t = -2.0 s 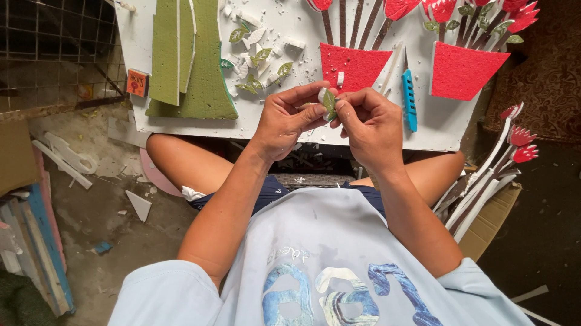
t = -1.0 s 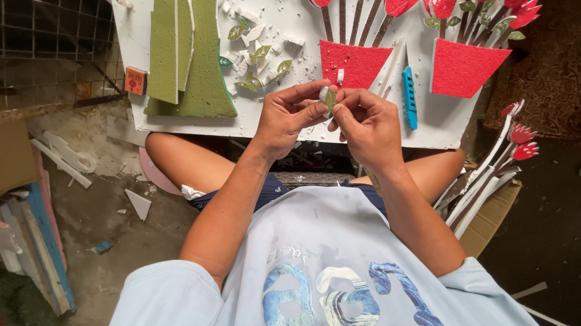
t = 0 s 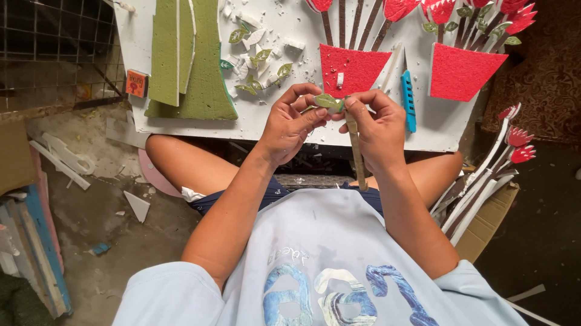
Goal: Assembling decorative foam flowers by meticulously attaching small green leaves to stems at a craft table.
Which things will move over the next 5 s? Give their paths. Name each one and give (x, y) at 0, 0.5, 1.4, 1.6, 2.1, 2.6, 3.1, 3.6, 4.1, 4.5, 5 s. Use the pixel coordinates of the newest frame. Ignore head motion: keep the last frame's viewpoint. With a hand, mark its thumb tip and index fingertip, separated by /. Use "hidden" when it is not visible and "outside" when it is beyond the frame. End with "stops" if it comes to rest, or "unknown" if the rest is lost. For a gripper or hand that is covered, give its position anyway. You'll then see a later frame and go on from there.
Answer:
thin wooden-handled craft tool: (356, 149) (361, 145) (355, 163) (355, 164) (355, 167) (356, 167) (354, 166) (354, 167) (355, 167) (351, 167) (347, 157)
right hand: (348, 99)/(346, 104) (346, 96)/(345, 98) (333, 106)/(332, 114) (332, 106)/(331, 114) (332, 106)/(331, 114) (334, 107)/(332, 115) (335, 108)/(333, 117) (334, 108)/(332, 117) (334, 108)/(332, 117) (336, 104)/(333, 112) (345, 100)/(339, 108)

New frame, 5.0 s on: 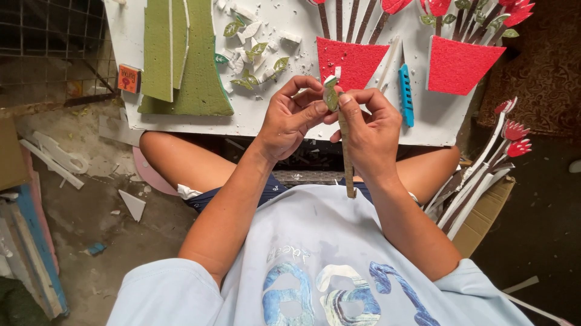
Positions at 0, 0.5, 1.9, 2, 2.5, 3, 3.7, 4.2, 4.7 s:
thin wooden-handled craft tool: (347, 154) (350, 152) (350, 153) (352, 154) (354, 163) (356, 163) (355, 165) (358, 166) (351, 161)
right hand: (344, 96)/(339, 104) (341, 98)/(337, 105) (343, 100)/(338, 107) (345, 100)/(341, 107) (336, 106)/(334, 116) (336, 108)/(334, 116) (337, 105)/(334, 117) (337, 109)/(336, 119) (340, 102)/(334, 110)

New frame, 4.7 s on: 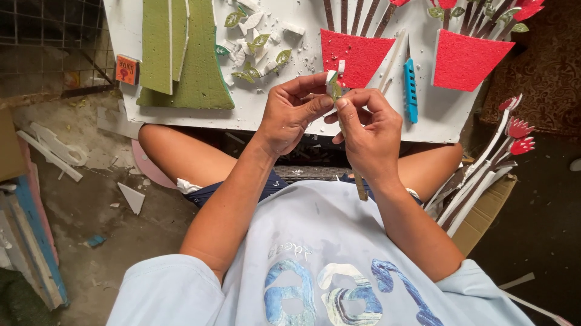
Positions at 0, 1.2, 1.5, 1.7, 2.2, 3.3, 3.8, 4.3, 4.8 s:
green and white foam leaf sprig: (333, 87) (331, 96) (333, 93) (336, 95) (323, 94) (320, 99) stops
thin wooden-handled craft tool: (353, 158) (347, 149) (349, 150) (351, 150) (351, 130) (346, 135) (347, 130) hidden hidden
left hand: (332, 100)/(329, 76) (327, 84)/(329, 79) (331, 107)/(335, 74) (334, 105)/(338, 78) (322, 101)/(326, 68) (317, 104)/(326, 73) (311, 102)/(323, 74) (312, 106)/(323, 76) (313, 109)/(323, 79)
right hand: (343, 97)/(337, 106) (348, 97)/(343, 107) (349, 97)/(345, 105) (349, 98)/(345, 106) (337, 110)/(336, 115) (330, 119)/(328, 127) (337, 116)/(328, 122) (334, 110)/(329, 115) (332, 109)/(327, 115)

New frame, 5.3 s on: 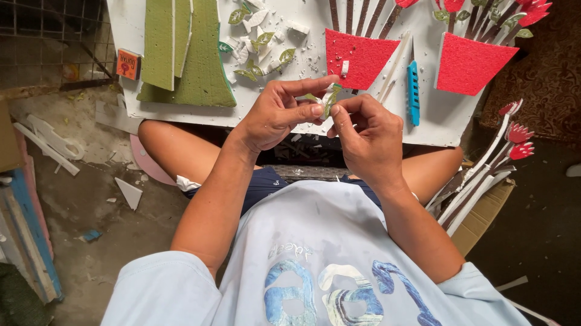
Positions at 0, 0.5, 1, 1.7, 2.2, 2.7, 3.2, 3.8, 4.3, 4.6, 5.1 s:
green and white foam leaf sprig: (328, 101) (328, 103) (329, 103) (328, 105) (329, 109) (330, 109) (331, 112) (330, 107) (334, 103) (340, 98) (342, 99)
left hand: (321, 109)/(329, 77) (322, 109)/(330, 79) (321, 109)/(330, 81) (319, 111)/(330, 85) (321, 114)/(330, 86) (320, 114)/(331, 85) (322, 115)/(333, 87) (326, 118)/(334, 77) (339, 116)/(331, 93) (344, 109)/(335, 90) (341, 108)/(338, 94)
right hand: (338, 107)/(333, 115) (336, 109)/(332, 118) (336, 111)/(333, 118) (338, 107)/(333, 116) (337, 107)/(334, 117) (339, 110)/(334, 119) (340, 110)/(336, 119) (360, 111)/(353, 117) (354, 100)/(351, 104) stops

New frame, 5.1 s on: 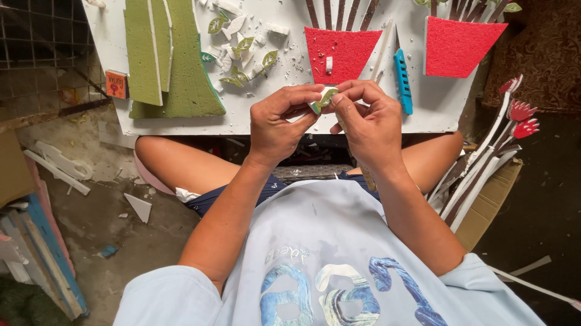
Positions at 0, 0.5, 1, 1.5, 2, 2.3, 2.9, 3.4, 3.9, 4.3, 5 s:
thin wooden-handled craft tool: (359, 152) (359, 154) (357, 158) (357, 158) (357, 157) (359, 159) (358, 161) (358, 159) (356, 146) (348, 139) (347, 137)

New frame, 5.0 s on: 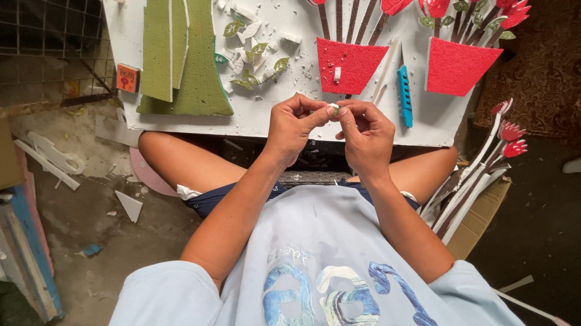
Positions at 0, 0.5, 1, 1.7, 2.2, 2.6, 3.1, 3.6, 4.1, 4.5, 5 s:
green and white foam leaf sprig: (331, 110) (312, 104) (309, 103) (310, 100) (308, 105) (302, 105) (302, 101) (297, 100) (294, 94) (294, 92) (293, 89)
thin wooden-handled craft tool: (352, 145) (353, 142) (360, 140) (358, 139) (357, 138) (356, 136) (382, 126) (358, 124) stops
blue utility knife: (404, 91) (404, 91) (404, 91) (404, 91) (404, 91) (404, 91) (404, 91) (403, 90) (343, 122) (311, 121) (311, 117)
left hand: (334, 111)/(328, 104) (314, 106)/(308, 100) (308, 108)/(304, 99) (311, 107)/(315, 83) (309, 99)/(307, 95) (295, 98)/(304, 89) (292, 106)/(287, 92) (289, 105)/(279, 91) (292, 97)/(282, 90) stops
right hand: (343, 109)/(338, 114) (340, 110)/(340, 115) (343, 118)/(343, 121) (342, 117)/(342, 121) (342, 117)/(342, 121) (342, 116)/(341, 120) (344, 106)/(342, 103) (391, 99)/(408, 79) (344, 134)/(346, 110) (322, 136)/(318, 111) (323, 134)/(319, 108)

